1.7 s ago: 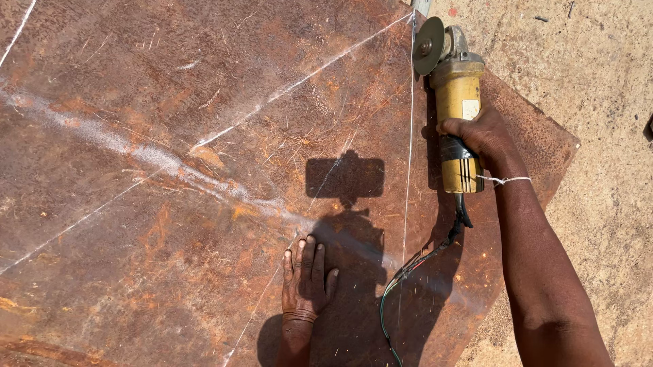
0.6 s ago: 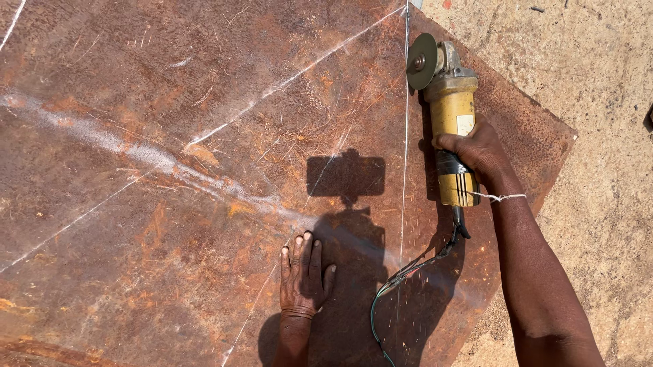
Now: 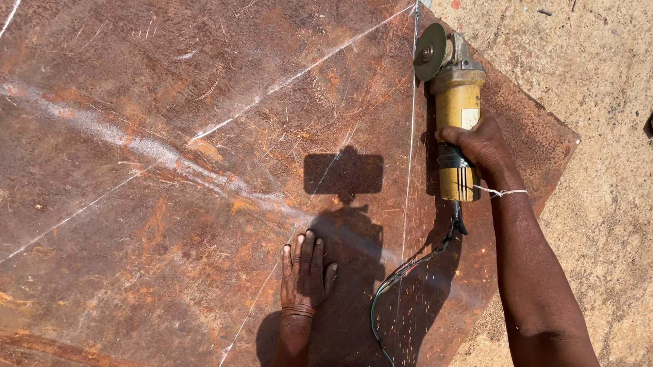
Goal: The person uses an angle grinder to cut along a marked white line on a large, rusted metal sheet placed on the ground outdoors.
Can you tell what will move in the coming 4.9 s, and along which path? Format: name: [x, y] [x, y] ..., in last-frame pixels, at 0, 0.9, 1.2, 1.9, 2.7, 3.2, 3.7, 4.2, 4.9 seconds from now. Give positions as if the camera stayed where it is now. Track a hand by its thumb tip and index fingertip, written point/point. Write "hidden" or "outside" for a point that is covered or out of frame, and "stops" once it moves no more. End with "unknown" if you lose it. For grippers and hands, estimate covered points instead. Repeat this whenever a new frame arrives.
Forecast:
yellow angle grinder: [457, 110] [460, 123] [458, 126] [458, 135] [453, 146] [452, 150] [449, 154] [450, 159] [447, 169]
right hand: [442, 136]/[453, 121] [443, 151]/[463, 126] [442, 153]/[462, 124] [442, 161]/[458, 137] [438, 171]/[455, 148] [437, 176]/[453, 154] [435, 179]/[453, 158] [435, 184]/[450, 162] [433, 193]/[450, 170]

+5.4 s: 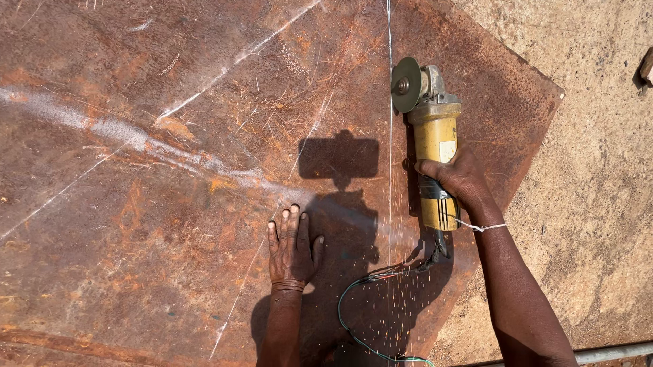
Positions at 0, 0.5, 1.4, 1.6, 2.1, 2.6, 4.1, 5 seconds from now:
yellow angle grinder: [435, 142] [431, 146] [434, 164] [435, 169] [437, 143] [438, 112] [429, 192] [427, 221]
left hand: [320, 236]/[303, 212] [318, 234]/[302, 209] [308, 274]/[278, 247] [309, 304]/[270, 278] [317, 304]/[277, 267] [317, 307]/[278, 265] [320, 363]/[297, 330] outside/[380, 366]
right hand: [421, 169]/[432, 149] [420, 175]/[430, 166] [424, 192]/[432, 186] [422, 198]/[432, 194] [420, 172]/[429, 165] [423, 141]/[436, 134] [417, 221]/[433, 210] [418, 248]/[434, 228]

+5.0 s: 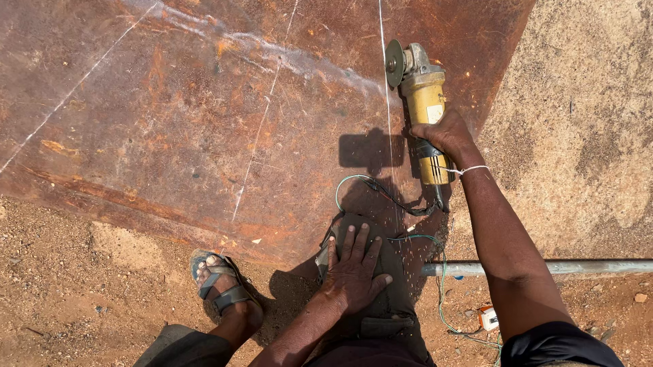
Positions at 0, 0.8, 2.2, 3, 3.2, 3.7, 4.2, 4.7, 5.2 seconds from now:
yellow angle grinder: [424, 107] [423, 123] [411, 32] [416, 60] [417, 66] [421, 99] [422, 109] [421, 113] [420, 116]
right hand: [414, 132]/[434, 117] [414, 148]/[430, 126] [398, 59]/[412, 53] [405, 87]/[419, 83] [406, 92]/[418, 88] [410, 125]/[422, 122] [411, 132]/[419, 127] [411, 136]/[429, 119] [409, 139]/[427, 119]

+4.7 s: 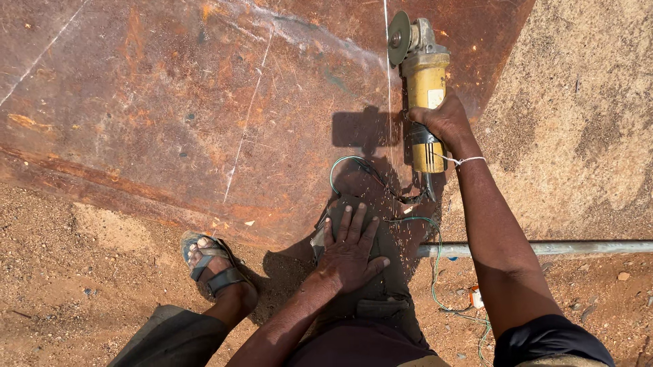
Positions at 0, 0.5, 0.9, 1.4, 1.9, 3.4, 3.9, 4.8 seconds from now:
yellow angle grinder: [424, 91] [423, 93] [424, 95] [422, 103] [423, 111] [423, 117] [422, 124] [421, 139]
left hand: [387, 262]/[372, 219] [386, 259]/[372, 216] [386, 258]/[371, 216] [387, 260]/[370, 216] [386, 258]/[370, 213] [354, 277]/[335, 235] [353, 276]/[334, 235] [359, 275]/[340, 231]
right hand: [413, 115]/[432, 96] [409, 118]/[429, 97] [410, 123]/[431, 99] [408, 130]/[430, 107] [411, 138]/[428, 117] [408, 142]/[429, 120] [408, 147]/[430, 127] [408, 161]/[426, 145]

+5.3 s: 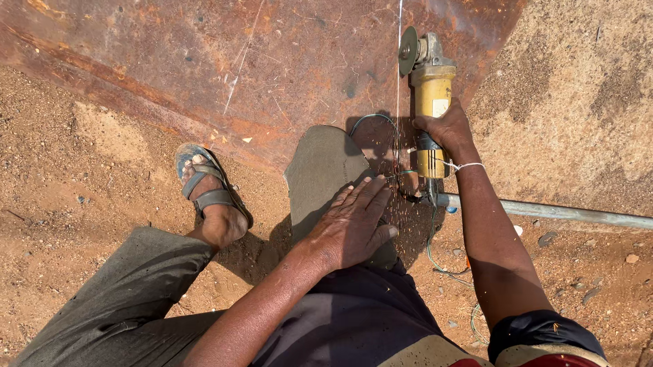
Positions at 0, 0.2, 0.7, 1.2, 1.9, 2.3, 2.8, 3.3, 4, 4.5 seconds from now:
yellow angle grinder: [432, 100] [432, 101] [431, 110] [429, 118] [429, 131] [432, 131] [436, 123] [435, 116] [433, 129] [433, 130]
left hand: [392, 229]/[384, 188] [403, 243]/[398, 203] [396, 244]/[392, 206] stops
right hand: [415, 123]/[439, 101] [415, 124]/[438, 102] [417, 132]/[437, 114] [414, 139]/[434, 118] [414, 153]/[435, 133] [419, 152]/[439, 133] [421, 144]/[443, 126] [420, 139]/[439, 119] [419, 151]/[438, 131] [419, 153]/[440, 134]

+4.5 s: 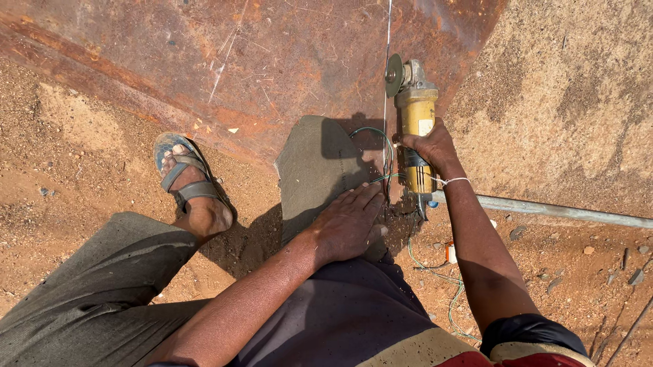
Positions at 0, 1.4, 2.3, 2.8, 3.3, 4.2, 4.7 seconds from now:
yellow angle grinder: [417, 120] [415, 130] [416, 144] [414, 152] [414, 161] [414, 179] [414, 186]
left hand: [384, 230]/[379, 194] [383, 227]/[379, 191] [385, 231]/[380, 192] [384, 231]/[380, 194] [384, 233]/[380, 195] [383, 239]/[379, 203] [381, 240]/[377, 208]
right hand: [403, 142]/[423, 125] [402, 150]/[423, 133] [403, 163]/[421, 149] [402, 172]/[420, 155] [401, 181]/[420, 166] [402, 199]/[422, 186] [402, 206]/[420, 195]

